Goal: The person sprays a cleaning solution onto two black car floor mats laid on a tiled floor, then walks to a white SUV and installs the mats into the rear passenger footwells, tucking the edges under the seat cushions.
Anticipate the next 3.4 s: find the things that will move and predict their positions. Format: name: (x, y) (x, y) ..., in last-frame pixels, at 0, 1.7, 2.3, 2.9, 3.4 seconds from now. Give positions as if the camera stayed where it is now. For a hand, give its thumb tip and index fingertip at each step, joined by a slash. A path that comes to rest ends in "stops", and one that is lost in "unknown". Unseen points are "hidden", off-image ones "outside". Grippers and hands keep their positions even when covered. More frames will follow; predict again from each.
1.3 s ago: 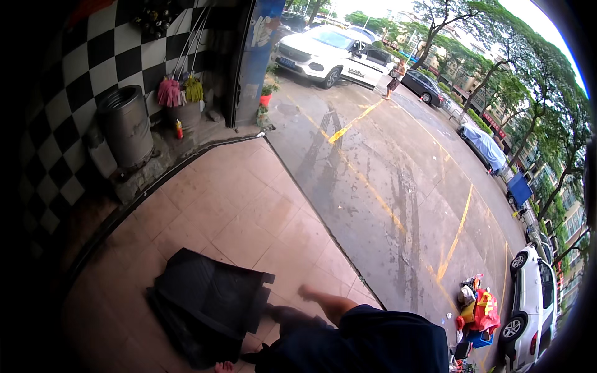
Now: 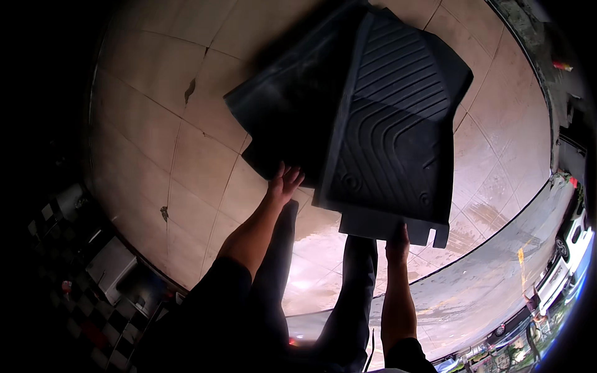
black ribbed car floor mat: (396, 126) (429, 175) (240, 12) (195, 38) (195, 38)
black car floor mat with dusty marks: (285, 98) outside stops
left hand: (281, 165)/(291, 167) (164, 142)/(163, 152) (198, 319)/(204, 316) (239, 334)/(244, 330) (177, 319)/(181, 317)
right hand: (398, 229)/(401, 220) (485, 304)/(484, 291) unknown

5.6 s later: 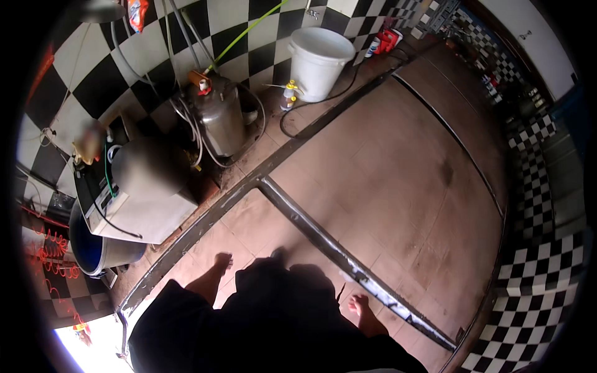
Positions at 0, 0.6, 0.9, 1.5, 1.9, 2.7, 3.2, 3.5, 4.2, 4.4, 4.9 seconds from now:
white and yellow pump sprayer: (289, 95) (289, 95) (289, 95) (289, 90) (289, 88) (258, 146) (246, 312) (258, 364) outside outside outside
left hand: (231, 252)/(231, 257) (273, 191)/(274, 195) (284, 174)/(285, 177) (352, 154)/(355, 155) (382, 155)/(385, 156) (282, 206)/(283, 210) (232, 325)/(227, 326) outside outside outside outside
right hand: (351, 296)/(352, 296) (365, 129)/(365, 132) (335, 85)/(336, 85) (301, 99)/(302, 99) (284, 109)/(284, 109) (263, 156)/(255, 157) (242, 304)/(237, 303) (253, 354)/(249, 353) outside outside outside

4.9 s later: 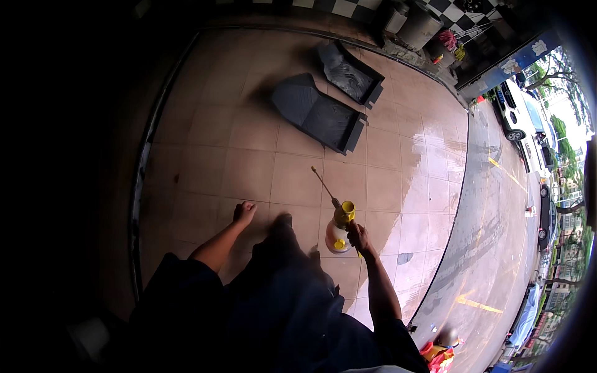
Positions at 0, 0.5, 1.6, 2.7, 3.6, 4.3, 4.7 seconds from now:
white and yellow pump sprayer: (340, 231) (362, 151) (375, 159) (368, 164) (385, 133) (401, 102) (400, 89)
left hand: (254, 207)/(250, 208) (236, 243)/(236, 246) (298, 209)/(296, 213) (294, 199)/(292, 203) (292, 172)/(290, 177) (373, 165)/(369, 172) (385, 148)/(384, 153)
right hand: (352, 221)/(346, 231) (360, 143)/(360, 153) (374, 147)/(375, 156) (362, 156)/(364, 163) (387, 125)/(388, 131) (397, 100)/(398, 105) (398, 87)/(399, 95)

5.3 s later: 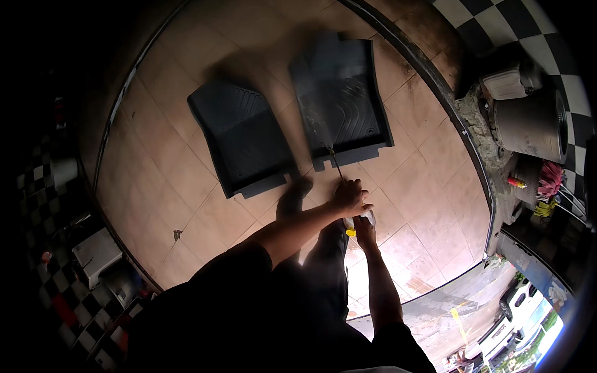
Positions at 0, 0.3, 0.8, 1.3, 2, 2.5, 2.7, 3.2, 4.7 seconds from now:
white and yellow pump sprayer: (357, 218) (380, 231) (368, 220) (349, 145) (371, 151) (364, 154) (362, 163) (345, 173) (349, 168)
left hand: (366, 205)/(365, 194) (386, 217)/(396, 211) (376, 193)/(376, 181) (257, 251)/(254, 250) (257, 283)/(255, 282) (252, 278)/(252, 277) (254, 279)/(253, 278) (252, 275)/(252, 275) (254, 273)/(254, 273)
right hand: (355, 224)/(354, 214) (374, 238)/(372, 236) (365, 220)/(364, 218) (350, 140)/(350, 143) (376, 131)/(376, 141) (368, 139)/(368, 150) (368, 149)/(366, 159) (340, 169)/(344, 173) (348, 161)/(350, 164)

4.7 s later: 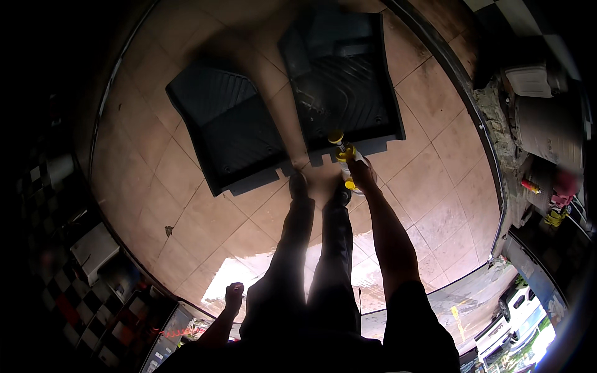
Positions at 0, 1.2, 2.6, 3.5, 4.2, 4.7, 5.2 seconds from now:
white and yellow pump sprayer: (352, 168) (384, 196) (400, 235) (314, 189) (341, 166) hidden hidden
left hand: (242, 285)/(242, 285) (236, 281)/(235, 279) (266, 316)/(266, 314) (344, 337)/(346, 334) (433, 310)/(436, 308) (454, 312)/(454, 308) (467, 292)/(467, 288)
right hand: (351, 160)/(353, 161) (392, 185)/(388, 195) (400, 225)/(399, 235) (312, 184)/(324, 187) (358, 171)/(359, 162) (359, 305)/(356, 299) (353, 339)/(350, 335)

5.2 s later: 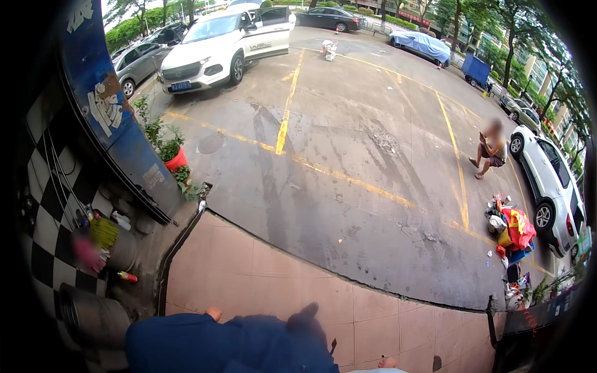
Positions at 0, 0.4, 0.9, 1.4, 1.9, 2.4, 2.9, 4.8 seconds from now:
left hand: (221, 313)/(220, 314) (244, 256)/(243, 258) (250, 164)/(249, 166) (288, 146)/(286, 149) (304, 82)/(303, 83) (306, 87)/(306, 87) (306, 60)/(306, 61) (304, 51)/(305, 51)
right hand: (377, 345)/(376, 346) (311, 193)/(311, 191) (382, 216)/(382, 219) (334, 97)/(334, 98) (369, 122)/(369, 125) (335, 60)/(335, 61) (353, 75)/(353, 78) (317, 34)/(317, 34)

